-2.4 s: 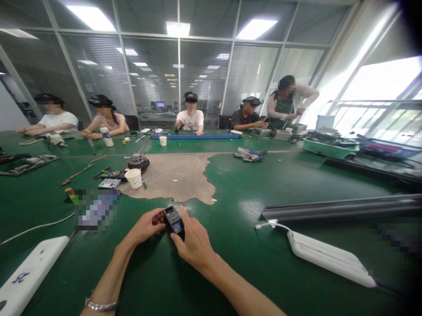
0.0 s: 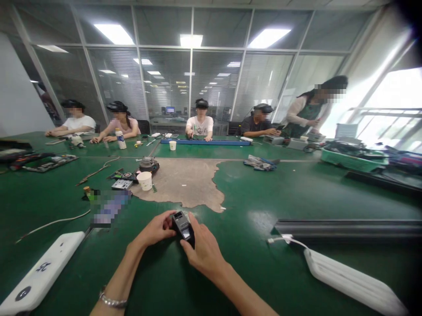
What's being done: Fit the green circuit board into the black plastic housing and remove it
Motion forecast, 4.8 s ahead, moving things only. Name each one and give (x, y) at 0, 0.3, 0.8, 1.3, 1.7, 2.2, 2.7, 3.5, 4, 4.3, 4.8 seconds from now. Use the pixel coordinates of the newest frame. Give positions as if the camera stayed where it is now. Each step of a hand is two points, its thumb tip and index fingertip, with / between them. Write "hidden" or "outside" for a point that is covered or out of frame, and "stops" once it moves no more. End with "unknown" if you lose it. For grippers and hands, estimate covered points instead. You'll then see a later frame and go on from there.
black plastic housing: (184, 228) (191, 213) (204, 219) (185, 221) (183, 224) (182, 223) (180, 228) (202, 220) (200, 221) (199, 217) (182, 219)
left hand: (175, 234)/(177, 212) (175, 233)/(177, 214) (176, 232)/(176, 223) (175, 232)/(177, 222) (173, 233)/(176, 220) (173, 234)/(177, 217) (172, 235)/(174, 206) (174, 229)/(176, 222) (174, 224)/(175, 224) (174, 221)/(176, 219) (175, 221)/(175, 218)
right hand: (186, 243)/(190, 214) (196, 223)/(204, 199) (207, 232)/(211, 207) (190, 231)/(197, 203) (188, 236)/(192, 206) (187, 237)/(190, 208) (186, 241)/(187, 218) (206, 230)/(211, 222) (203, 232)/(206, 221) (202, 225)/(203, 218) (186, 230)/(185, 221)

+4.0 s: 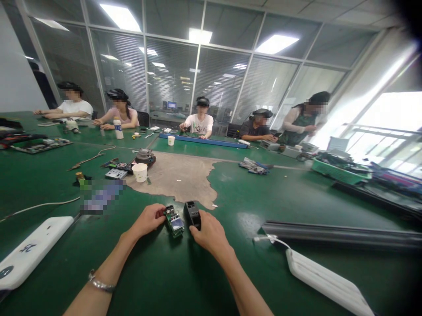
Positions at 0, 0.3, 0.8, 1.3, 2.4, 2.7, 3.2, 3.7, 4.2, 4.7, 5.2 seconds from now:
black plastic housing: (193, 215) (192, 211) (176, 211) (175, 212) (196, 208) (196, 212) (187, 206) (175, 211) (173, 218) (182, 204) (194, 217)
left hand: (167, 216)/(168, 216) (166, 213)/(169, 211) stops
right hand: (195, 226)/(198, 216) (195, 218)/(196, 212) (178, 221)/(179, 213) (175, 225)/(179, 212) (199, 214)/(200, 205) (195, 225)/(204, 206) (191, 214)/(196, 196) (175, 222)/(184, 199) (171, 234)/(178, 208) (182, 220)/(194, 199) (195, 228)/(203, 206)

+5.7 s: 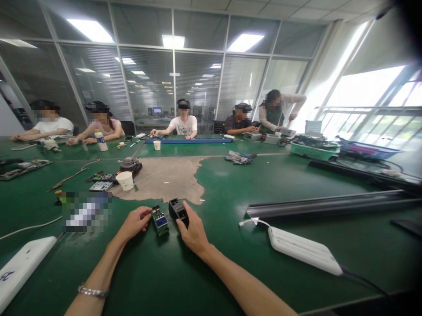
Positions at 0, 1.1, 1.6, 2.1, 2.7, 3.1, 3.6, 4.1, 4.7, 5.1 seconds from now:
black plastic housing: (179, 212) (160, 206) (154, 216) (157, 220) (170, 204) (176, 212) (168, 206) (156, 216) (156, 222) (162, 206)
left hand: (153, 215)/(155, 212) (151, 216)/(154, 216) (148, 212)/(152, 203) (149, 210)/(155, 212) (149, 213)/(155, 209) (150, 218)/(156, 210) (149, 219)/(156, 211) (150, 217)/(156, 211) (149, 216)/(155, 215) (149, 215)/(155, 210)
right hand: (182, 221)/(184, 202) (165, 212)/(165, 202) (156, 223)/(158, 213) (154, 233)/(160, 217) (172, 212)/(174, 207) (174, 223)/(184, 208) (170, 213)/(170, 205) (155, 227)/(160, 208) (155, 236)/(159, 214) (162, 219)/(170, 199)

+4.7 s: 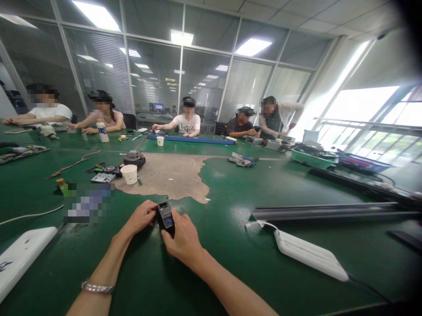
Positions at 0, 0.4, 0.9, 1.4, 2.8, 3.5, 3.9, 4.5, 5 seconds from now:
black plastic housing: (166, 218) (174, 202) (184, 210) (184, 209) (166, 216) (174, 203) (184, 215) (184, 212) (173, 212)
right hand: (166, 232)/(170, 210) (175, 215)/(183, 195) (184, 220)/(188, 212) (186, 215)/(189, 198) (162, 229)/(171, 214) (176, 215)/(179, 212) (184, 225)/(191, 216) (185, 221)/(189, 211) (177, 221)/(181, 218)

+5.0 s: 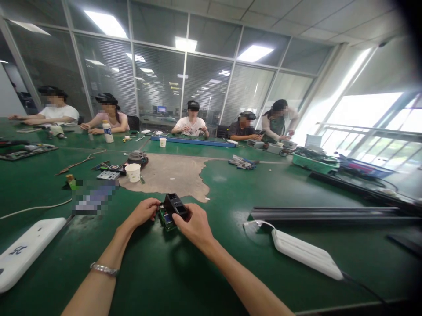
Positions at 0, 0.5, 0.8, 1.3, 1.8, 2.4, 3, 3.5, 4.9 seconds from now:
black plastic housing: (175, 206) (170, 209) (169, 213) (170, 214) (189, 202) (188, 207) (170, 207) (168, 215) (185, 209)
left hand: (157, 208)/(163, 207) (157, 206)/(163, 204) (157, 198)/(163, 199) (161, 199)/(162, 207) (157, 212)/(166, 202) (159, 215)/(162, 212) (156, 214)/(162, 209) (156, 206)/(162, 203) (159, 209)/(165, 204)
right hand: (179, 215)/(183, 212) (170, 215)/(176, 213) (167, 223)/(176, 216) (168, 226)/(173, 219) (191, 210)/(195, 208) (190, 217)/(195, 212) (172, 216)/(175, 211) (168, 227)/(175, 216) (186, 219)/(193, 214)

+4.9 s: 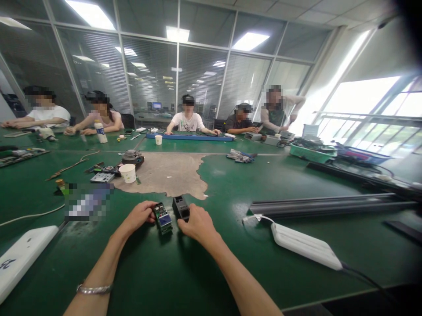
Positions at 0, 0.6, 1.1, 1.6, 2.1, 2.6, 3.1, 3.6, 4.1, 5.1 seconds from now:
black plastic housing: (181, 209) (181, 203) (163, 211) (161, 217) (162, 216) (181, 200) (184, 213) (165, 212) (162, 217) (184, 207)
left hand: (154, 211)/(160, 205) (154, 212)/(161, 205) (154, 213)/(161, 208) (153, 202)/(158, 201) (155, 201)/(159, 203) (155, 205)/(159, 204) (152, 214)/(161, 208) (152, 214)/(160, 210) (152, 204)/(157, 202) (158, 205)/(161, 205)
right hand: (182, 219)/(190, 213) (182, 211)/(184, 204) (162, 223)/(167, 214) (158, 233)/(168, 216) (161, 229)/(167, 225) (183, 211)/(186, 211) (185, 226)/(191, 216) (166, 222)/(170, 217) (161, 233)/(169, 220) (188, 216)/(192, 211)

